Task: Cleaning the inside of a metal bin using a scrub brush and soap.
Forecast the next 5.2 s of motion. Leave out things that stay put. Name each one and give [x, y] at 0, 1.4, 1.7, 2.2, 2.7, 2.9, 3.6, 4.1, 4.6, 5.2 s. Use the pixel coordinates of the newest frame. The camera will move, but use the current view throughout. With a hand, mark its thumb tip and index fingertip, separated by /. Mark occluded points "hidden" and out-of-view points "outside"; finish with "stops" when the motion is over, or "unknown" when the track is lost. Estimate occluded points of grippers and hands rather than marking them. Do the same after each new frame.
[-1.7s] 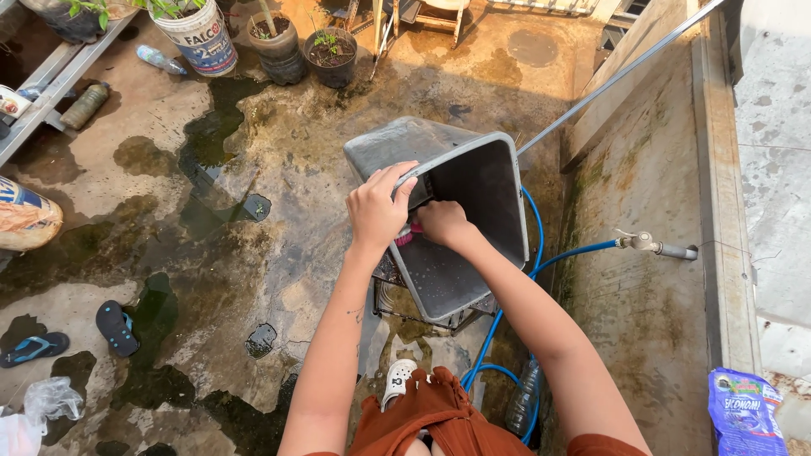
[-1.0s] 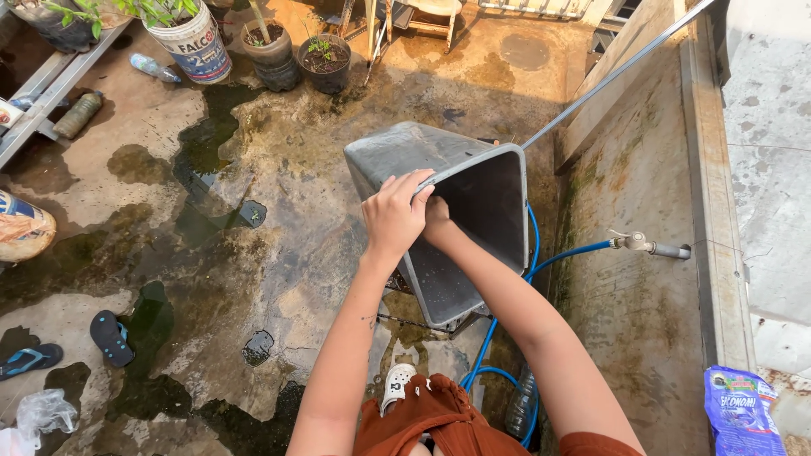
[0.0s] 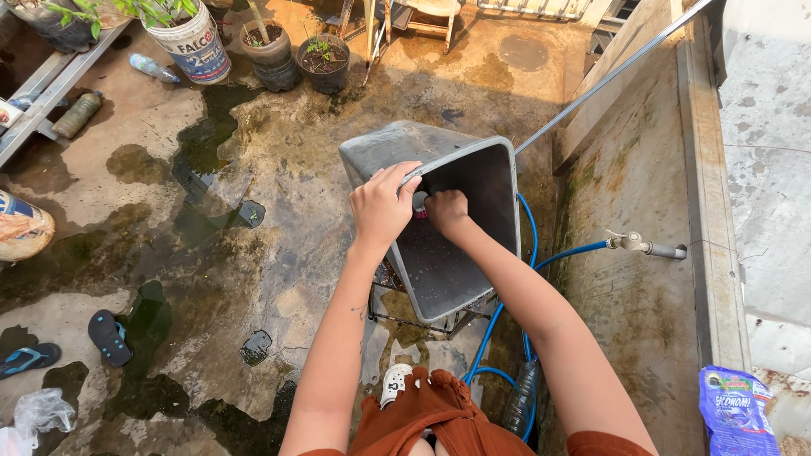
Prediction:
pink and white scrub brush: [422, 205] hidden [414, 218] [456, 230] [454, 231] [451, 227] [460, 231] [442, 216] [436, 210] [428, 211]
left hand: [416, 176]/[414, 163] [414, 184]/[414, 171] [417, 185]/[417, 171] [427, 185]/[427, 171] [427, 184]/[427, 173] [430, 185]/[429, 173] [434, 187]/[434, 174] [433, 187]/[432, 174] [436, 190]/[436, 177] [430, 192]/[429, 178]
right hand: [434, 209]/[434, 211] [404, 211]/[408, 201] [419, 209]/[419, 203] [466, 221]/[468, 222] [469, 226]/[470, 227] [465, 220]/[465, 222] [468, 218]/[469, 217] [455, 212]/[458, 213] [444, 207]/[446, 209] [431, 207]/[435, 196]

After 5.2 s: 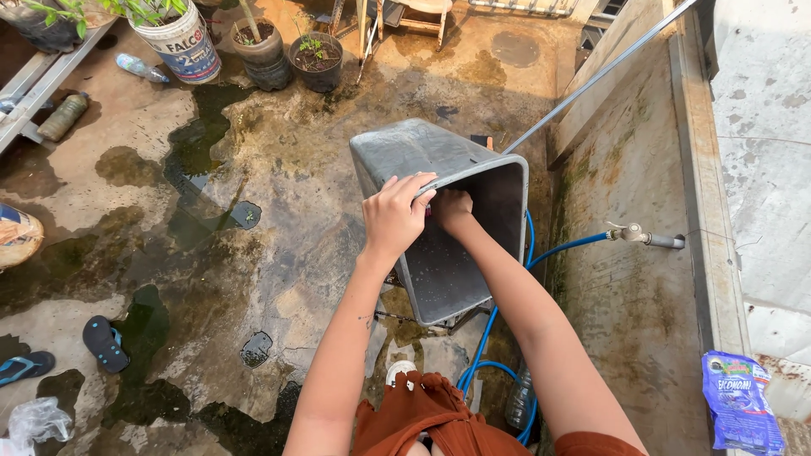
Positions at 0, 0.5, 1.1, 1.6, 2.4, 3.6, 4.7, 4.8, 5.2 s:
pink and white scrub brush: [428, 210] [407, 214] hidden hidden hidden [451, 261] hidden hidden [464, 262]
left hand: [432, 190]/[432, 176] [408, 184]/[408, 172] [411, 191]/[410, 178] [410, 188]/[409, 175] [427, 192]/[427, 176] [435, 200]/[435, 185] [435, 202]/[436, 188] [437, 202]/[437, 187] [443, 206]/[443, 191]
right hand: [431, 207]/[435, 196] [418, 215]/[419, 214] [408, 233]/[409, 236] [410, 235]/[412, 238] [413, 234]/[417, 238] [474, 264]/[462, 253] [419, 220]/[421, 210] [426, 228]/[428, 219] [490, 270]/[476, 254]

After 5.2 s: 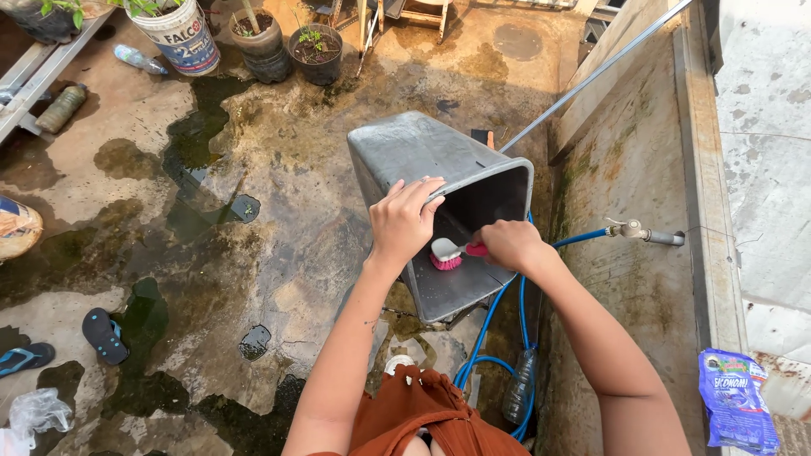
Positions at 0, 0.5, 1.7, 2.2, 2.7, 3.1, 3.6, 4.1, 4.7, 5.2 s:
pink and white scrub brush: [460, 252] [441, 215] [425, 204] [425, 203] [425, 201] [425, 200] [436, 208] [464, 227] [449, 217] [433, 199]
left hand: [440, 196]/[439, 181] [437, 194]/[438, 180] [423, 180]/[421, 168] [425, 179]/[424, 165] [425, 179]/[424, 166] [424, 178]/[423, 165] [428, 179]/[427, 166] stops
right hand: [487, 260]/[472, 244] [448, 218]/[452, 216] [427, 195]/[432, 175] [417, 205]/[420, 197] [400, 218]/[407, 210] [439, 203]/[440, 204] [452, 202]/[452, 205] [479, 214]/[478, 213] [464, 216]/[465, 213] [442, 195]/[444, 195]

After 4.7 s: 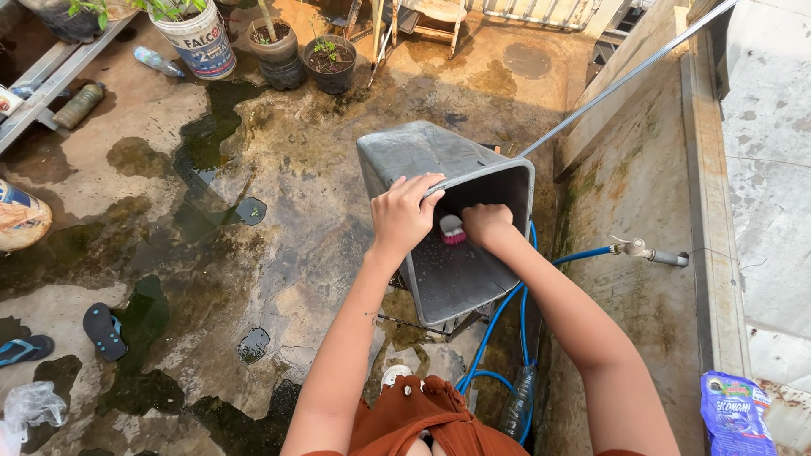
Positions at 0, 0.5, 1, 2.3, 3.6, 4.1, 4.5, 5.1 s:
gray rectangular bin: [447, 212] [448, 209] [451, 211] [449, 210] [450, 210] [447, 211] [448, 213] [468, 212]
pink and white scrub brush: [456, 228] [441, 209] [457, 227] hidden hidden hidden [441, 219] [466, 262]
left hand: [441, 190]/[440, 177] [444, 192]/[442, 178] [446, 195]/[446, 181] [437, 196]/[438, 181] [439, 192]/[440, 178] [441, 194]/[441, 180] [439, 189]/[439, 176] [485, 183]/[487, 174]
right hand: [472, 227]/[473, 225] [450, 205]/[452, 206] [471, 226]/[473, 222] [397, 215]/[406, 185] [420, 233]/[426, 229] [425, 236]/[428, 236] [448, 237]/[448, 239] [495, 288]/[489, 263]

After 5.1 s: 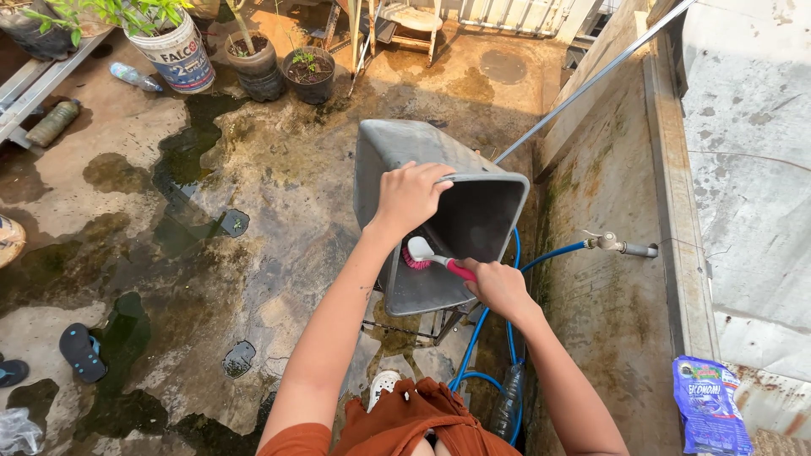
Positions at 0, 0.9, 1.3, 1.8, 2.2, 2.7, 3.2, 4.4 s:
gray rectangular bin: [435, 210] [426, 204] [439, 201] [440, 210] [438, 214] [455, 212] [445, 207] [441, 204]
pink and white scrub brush: [438, 260] [492, 285] [490, 282] [482, 278] [482, 275] [502, 265] [454, 207] [407, 210]
left hand: [447, 181]/[449, 172] [498, 250]/[499, 249] [505, 260]/[524, 233] [378, 287]/[365, 258] [383, 282]/[370, 273] [416, 244]/[402, 246] [397, 239]/[387, 245] [383, 229]/[374, 203]
right hand: [467, 283]/[460, 260] [502, 316]/[506, 291] [496, 314]/[500, 291] [491, 317]/[496, 294] [491, 308]/[497, 287] [515, 294]/[520, 275] [476, 216]/[475, 217] [402, 186]/[406, 169]

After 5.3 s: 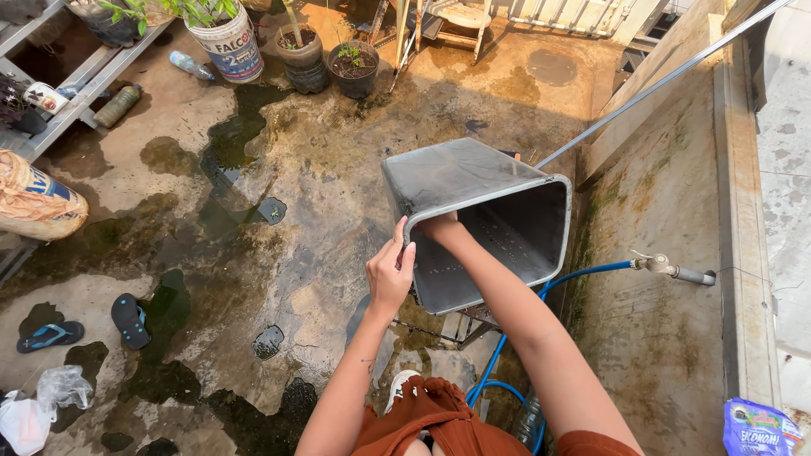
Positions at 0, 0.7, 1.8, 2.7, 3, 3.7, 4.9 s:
pink and white scrub brush: hidden [420, 223] [422, 228] [458, 261] hidden hidden [495, 250]
left hand: [410, 244]/[403, 216] [416, 239]/[407, 210] [409, 244]/[402, 218] [417, 244]/[411, 216] [426, 247]/[420, 219] [431, 254]/[424, 226] [425, 250]/[419, 222]
right hand: [415, 213]/[417, 199] [433, 221]/[433, 220] [443, 227]/[443, 224] [490, 272]/[478, 255] [437, 217]/[440, 207] [454, 219]/[457, 212] [529, 260]/[515, 242]

